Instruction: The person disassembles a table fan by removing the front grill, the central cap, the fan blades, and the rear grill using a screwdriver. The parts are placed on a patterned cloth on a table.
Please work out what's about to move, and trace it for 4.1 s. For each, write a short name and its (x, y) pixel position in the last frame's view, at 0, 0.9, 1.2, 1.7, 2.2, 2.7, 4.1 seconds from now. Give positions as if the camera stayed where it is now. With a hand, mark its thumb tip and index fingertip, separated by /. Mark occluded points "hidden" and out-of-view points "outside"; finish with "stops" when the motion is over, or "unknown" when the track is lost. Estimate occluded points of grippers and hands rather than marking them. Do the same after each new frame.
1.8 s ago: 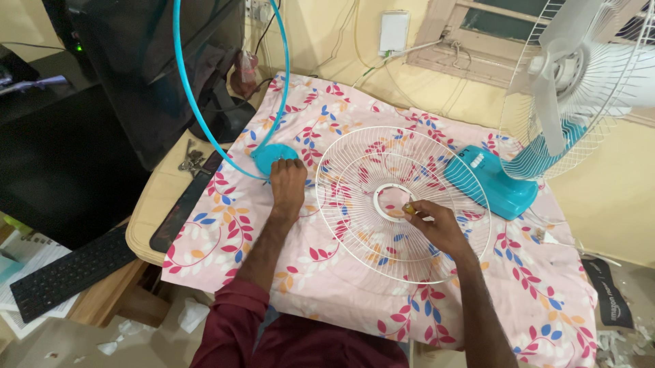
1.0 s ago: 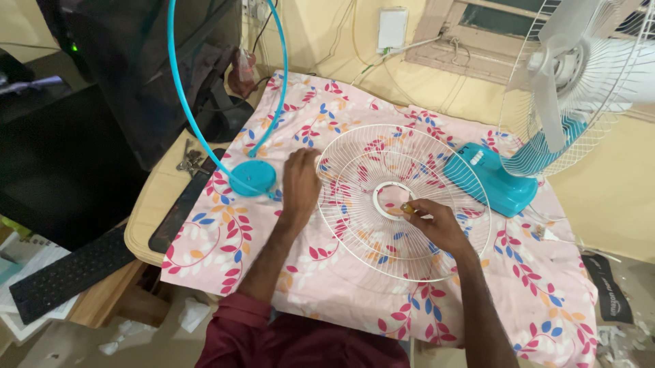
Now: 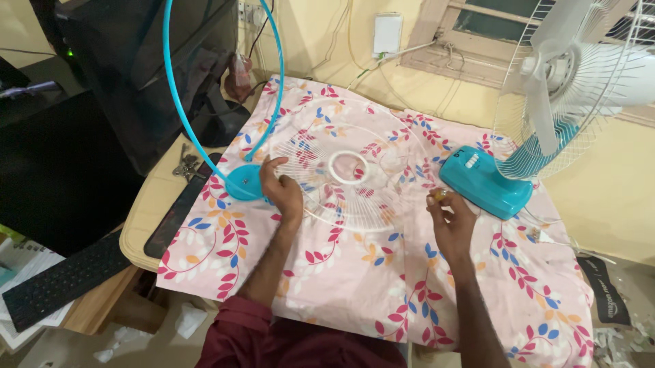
white wire front grill: (346, 167) (287, 121) (291, 125) (292, 128) (296, 112) stops
teal plastic rim ring: (223, 74) (223, 74) (223, 74) (223, 74) (253, 66) stops
yellow-handled screwdriver: (438, 195) (410, 212) (408, 213) (388, 220) (387, 219) (377, 221) (375, 207)
left hand: (283, 179)/(284, 162) (240, 148)/(246, 139) (255, 147)/(250, 133) (310, 188)/(328, 180) (303, 170)/(312, 163) (300, 173)/(309, 157) (355, 216)/(368, 207)
right hand: (429, 199)/(431, 195) (405, 214)/(408, 205) (404, 214)/(405, 204) (398, 226)/(383, 208) (391, 227)/(379, 211) (387, 222)/(375, 207) (530, 161)/(547, 151)

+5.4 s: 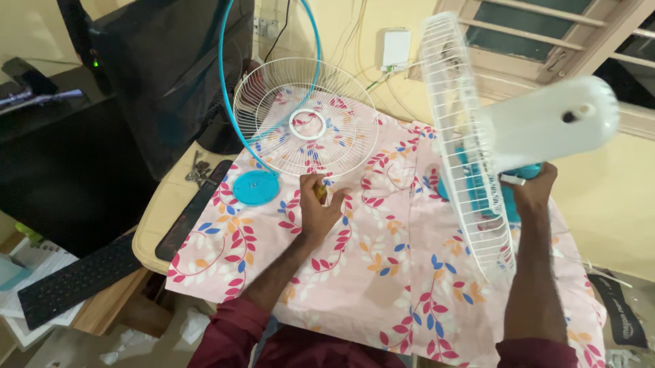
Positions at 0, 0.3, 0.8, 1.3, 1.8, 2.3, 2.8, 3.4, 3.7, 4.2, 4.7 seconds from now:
yellow-handled screwdriver: (319, 190) (311, 169) hidden hidden hidden hidden (301, 149) (310, 155) (312, 158) (311, 153) (383, 189)
teal and white table fan with rear grill: (501, 153) (463, 167) (431, 180) (437, 183) (436, 181) (454, 158) (461, 148) (442, 171) (438, 180) stops
translucent three-blade fan propeller: (457, 138) (422, 192) (383, 211) (397, 216) (397, 215) (423, 197) (428, 189) (413, 186) stops
white blade lock nut: hidden hidden hidden hidden hidden (424, 216) (427, 197) (414, 188) (417, 189) (412, 185) (412, 185)
left hand: (348, 190)/(323, 175) (364, 192)/(305, 150) (305, 176)/(296, 162) (317, 183)/(312, 173) (314, 186)/(309, 175) (312, 170)/(309, 162) (320, 133)/(312, 158) (325, 150)/(323, 169) (326, 152)/(320, 165) (323, 157)/(310, 149) (384, 188)/(387, 171)
right hand: (499, 173)/(512, 160) (496, 182)/(491, 155) (477, 192)/(459, 169) (469, 186)/(489, 156) (512, 169)/(475, 166) (538, 146)/(523, 144) (538, 125)/(523, 130) (500, 161)/(485, 167) (494, 176)/(471, 184) (428, 189)/(443, 185) (402, 182)/(421, 180)

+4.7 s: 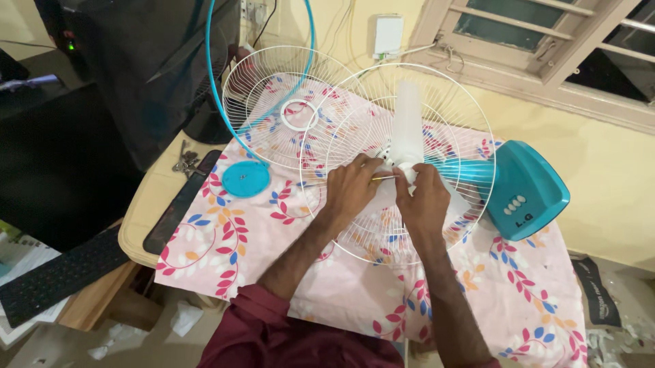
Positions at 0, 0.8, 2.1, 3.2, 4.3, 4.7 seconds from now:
right hand: (396, 171)/(415, 169) (399, 178)/(404, 168) (402, 160)/(415, 175) (396, 164)/(415, 184) (397, 186)/(413, 170) (394, 191)/(414, 170)

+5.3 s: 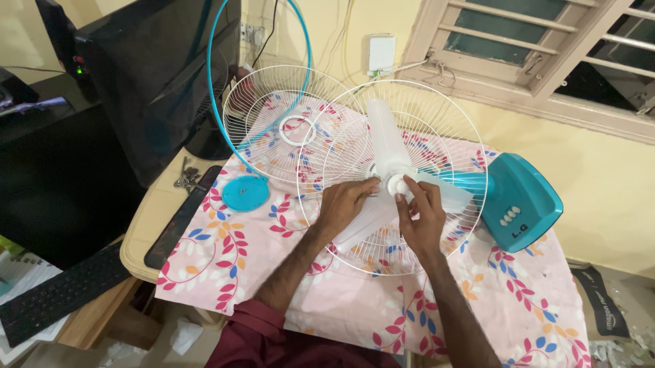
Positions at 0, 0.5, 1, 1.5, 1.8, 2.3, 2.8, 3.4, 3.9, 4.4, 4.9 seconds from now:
white blade lock nut: (397, 184) (398, 185) (399, 185) (396, 181) (394, 180) (395, 181) (396, 181) (396, 180) (398, 185) (387, 187) (264, 141)
left hand: (369, 192)/(376, 178) (368, 193)/(376, 178) (367, 194)/(375, 178) (368, 186)/(374, 173) (368, 186)/(374, 174) (367, 186)/(373, 174) (367, 187)/(373, 176) (368, 187)/(374, 173) (361, 194)/(388, 180) (379, 191)/(376, 185) (270, 152)/(268, 147)
right hand: (397, 196)/(407, 179) (395, 196)/(407, 180) (397, 194)/(413, 183) (392, 188)/(406, 176) (392, 193)/(403, 176) (391, 194)/(405, 178) (392, 195)/(407, 185) (387, 204)/(408, 185) (391, 200)/(414, 177) (387, 199)/(397, 184) (387, 202)/(387, 193)

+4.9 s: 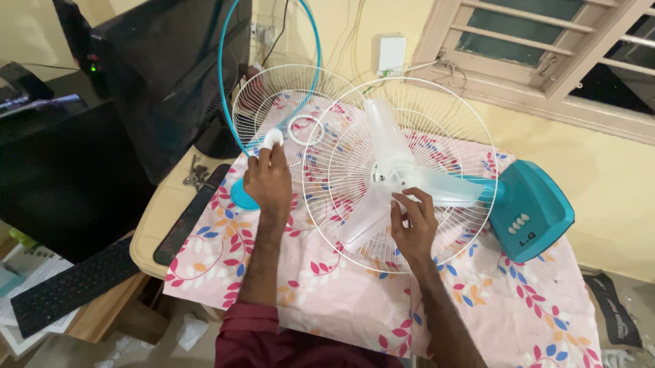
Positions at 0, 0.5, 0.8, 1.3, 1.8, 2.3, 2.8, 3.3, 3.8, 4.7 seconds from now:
yellow-handled screwdriver: (290, 167) (287, 178) (302, 183) (328, 191) (357, 200) stops
white blade lock nut: (273, 139) (278, 158) (280, 170) (284, 189) stops
left hand: (278, 150)/(277, 145) (287, 178)/(284, 172) (306, 156)/(305, 152) (378, 196)/(374, 177) (378, 199)/(375, 181) (377, 198)/(377, 179) (377, 201)/(377, 182) (379, 202)/(379, 183) stops
right hand: (395, 202)/(395, 193) (412, 198)/(414, 193) (413, 198)/(415, 192) (409, 201)/(415, 201) (396, 206)/(395, 201) (394, 207)/(402, 196) (396, 207)/(403, 197) (397, 206)/(406, 196) (399, 206)/(396, 201) (404, 207)/(402, 198)

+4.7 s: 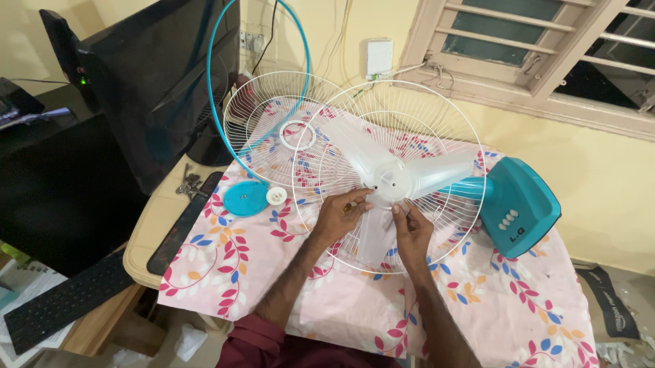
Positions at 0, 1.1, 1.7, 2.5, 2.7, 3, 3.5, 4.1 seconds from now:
yellow-handled screwdriver: (349, 208) (348, 198) (347, 196) (269, 182) (237, 184) (239, 179) (243, 171) (247, 163)
translucent three-blade fan propeller: (390, 182) (390, 183) (392, 183) (300, 140) (254, 141) (237, 146) (262, 156) (262, 165)
left hand: (371, 207)/(373, 189) (368, 194)/(364, 174) (367, 187)/(370, 183) (277, 155)/(277, 149) (234, 154)/(242, 157) (206, 150)/(213, 151) (261, 138)/(248, 147) (252, 162)/(233, 149)
right hand: (396, 209)/(394, 200) (391, 211)/(393, 203) (395, 213)/(397, 204) (379, 220)/(384, 201) (371, 225)/(370, 214) (369, 227)/(367, 221) stops

